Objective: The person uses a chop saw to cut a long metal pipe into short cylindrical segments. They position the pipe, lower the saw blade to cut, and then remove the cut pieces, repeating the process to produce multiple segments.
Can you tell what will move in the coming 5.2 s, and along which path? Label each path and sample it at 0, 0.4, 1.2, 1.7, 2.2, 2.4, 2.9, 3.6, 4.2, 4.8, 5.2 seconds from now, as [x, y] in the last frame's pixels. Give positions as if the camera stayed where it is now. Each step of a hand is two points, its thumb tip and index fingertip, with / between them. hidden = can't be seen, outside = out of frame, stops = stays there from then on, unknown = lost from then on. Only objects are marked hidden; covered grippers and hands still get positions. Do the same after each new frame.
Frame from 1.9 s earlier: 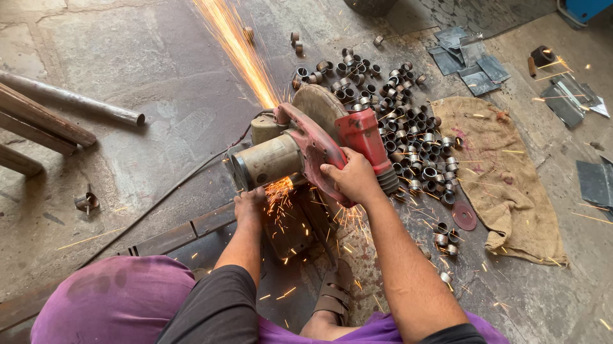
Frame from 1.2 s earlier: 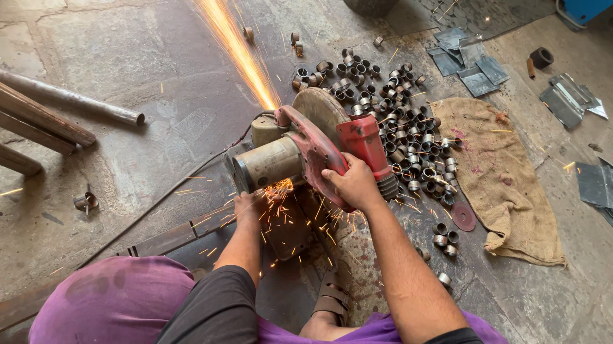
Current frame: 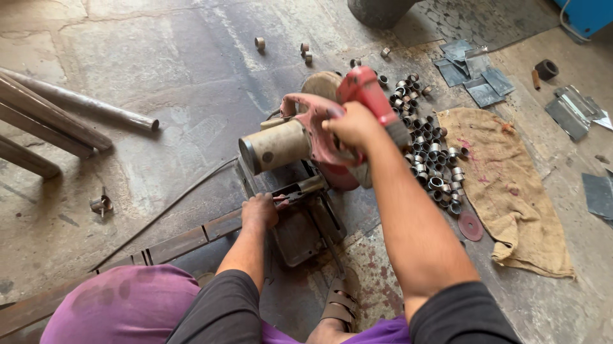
red chop saw: [321, 129] [315, 117] [314, 120] [318, 129] [320, 133] [319, 133] [319, 133] [320, 136] [320, 139] [322, 141] [322, 143]
red-handled pliers: [285, 199] [291, 193] [291, 189] [293, 189] [294, 190] [294, 190] [293, 190] [293, 191] [292, 193] hidden hidden
left hand: [287, 202]/[268, 202] [294, 197]/[276, 198] [295, 192]/[276, 191] stops
right hand: [325, 127]/[330, 129] [319, 105]/[327, 106] [321, 115]/[329, 117] [325, 130]/[331, 133] [326, 134]/[335, 135] [325, 134]/[335, 135] [324, 134]/[336, 134] [325, 138]/[337, 140] [326, 142]/[337, 143] [328, 147]/[340, 146] [330, 151]/[342, 146]

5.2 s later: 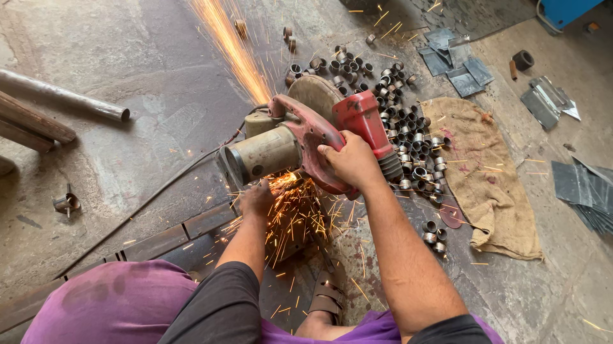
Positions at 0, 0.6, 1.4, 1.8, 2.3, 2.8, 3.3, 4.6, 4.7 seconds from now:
red chop saw: [311, 140] [311, 144] [315, 147] [315, 150] [315, 152] [314, 153] [312, 147] [298, 114] [298, 116]
left hand: [281, 191]/[263, 188] [267, 190]/[263, 187] [270, 188]/[268, 191] [263, 186]/[262, 188] [267, 188]/[258, 187] [269, 188]/[256, 188] [276, 192]/[265, 184] [303, 215]/[296, 214] [310, 216]/[301, 214]
right hand: [321, 149]/[332, 143] [321, 154]/[333, 147] [325, 161]/[335, 154] [326, 166]/[336, 158] [325, 169]/[336, 161] [326, 171]/[336, 163] [323, 167]/[332, 159] [292, 97]/[308, 102] [293, 97]/[309, 103]

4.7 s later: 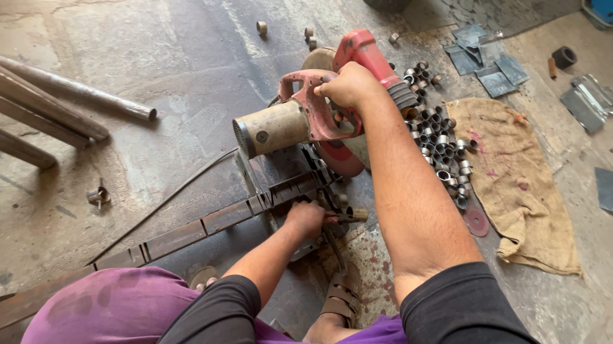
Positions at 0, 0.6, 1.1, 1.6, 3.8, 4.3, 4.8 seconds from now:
red chop saw: [322, 112] [321, 112] [323, 114] [332, 118] hidden [345, 123] [339, 121]
red-handled pliers: [334, 218] [342, 210] [343, 244] [287, 246] hidden hidden [254, 258]
long metal pipe: [25, 150] [25, 150] [25, 150] [25, 150] outside outside outside
left hand: [331, 221]/[321, 218] [332, 217]/[336, 212] [326, 256]/[335, 258] [270, 261]/[281, 253] outside [22, 93]/outside [104, 94]/[81, 92]
right hand: [317, 92]/[334, 99] [317, 94]/[332, 94] [321, 96]/[335, 99] [338, 100]/[352, 108] unknown

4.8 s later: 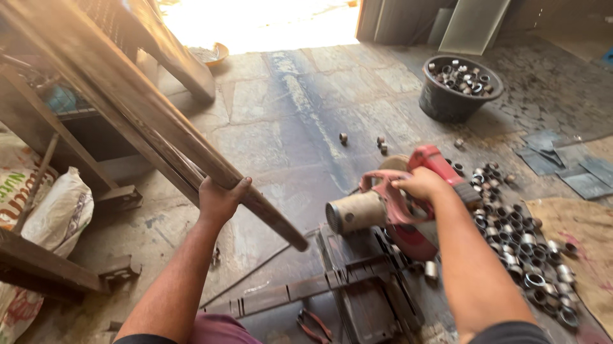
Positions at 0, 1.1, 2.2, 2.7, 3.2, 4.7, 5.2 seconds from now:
long metal pipe: [177, 139] [264, 204] [264, 290] [271, 292] [269, 300] [255, 305] [264, 307]
left hand: [248, 180]/[237, 179] [221, 267]/[224, 231] [216, 314]/[235, 294] [253, 301]/[264, 293] [271, 306]/[276, 295] [264, 310]/[274, 286] [279, 308]/[290, 292]
right hand: [395, 186]/[407, 190] [403, 160]/[403, 182] [399, 168]/[404, 188] [397, 171]/[406, 189] [396, 174]/[404, 190] [400, 187]/[404, 186] [400, 188]/[403, 188]

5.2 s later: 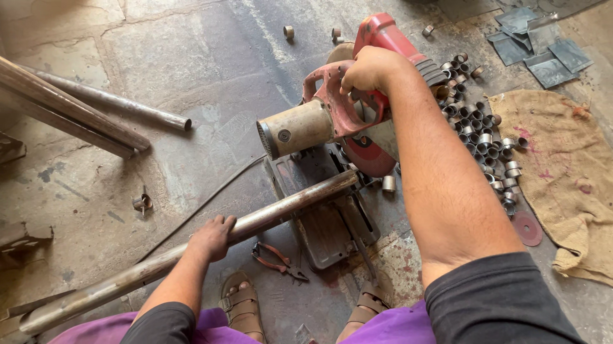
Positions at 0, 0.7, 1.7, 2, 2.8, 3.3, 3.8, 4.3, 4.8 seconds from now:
red chop saw: [343, 108] [343, 107] [340, 109] [340, 109] [346, 123] [345, 130] stops
left hand: [221, 240]/[233, 222] [243, 240]/[241, 221] [253, 231]/[246, 212] stops
right hand: [347, 93]/[352, 92] [347, 92]/[351, 90] [348, 93]/[353, 90] [348, 92]/[356, 91] [352, 114]/[359, 112] [352, 132]/[359, 129] stops

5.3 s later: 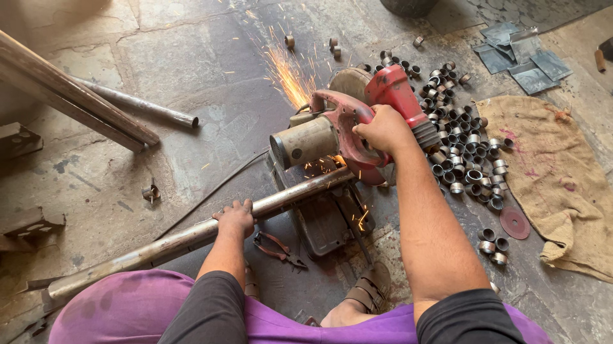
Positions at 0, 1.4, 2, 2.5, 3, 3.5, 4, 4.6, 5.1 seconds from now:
red chop saw: [351, 130] [352, 134] [353, 138] [352, 141] [353, 143] [353, 146] [354, 148] [354, 150] [351, 123]
left hand: [255, 221]/[249, 203] [254, 218]/[249, 200] [255, 218]/[251, 200] [257, 220]/[251, 201] [253, 218]/[251, 200] [258, 220]/[249, 202] [257, 223]/[246, 203] [259, 225]/[247, 203] [242, 224]/[242, 202]
right hand: [355, 131]/[361, 125] [360, 139]/[368, 130] [362, 146]/[372, 135] [363, 152]/[374, 139] [363, 157]/[373, 143] [364, 162]/[374, 147] [365, 166]/[374, 150] [367, 173]/[376, 157] [354, 119]/[362, 113]

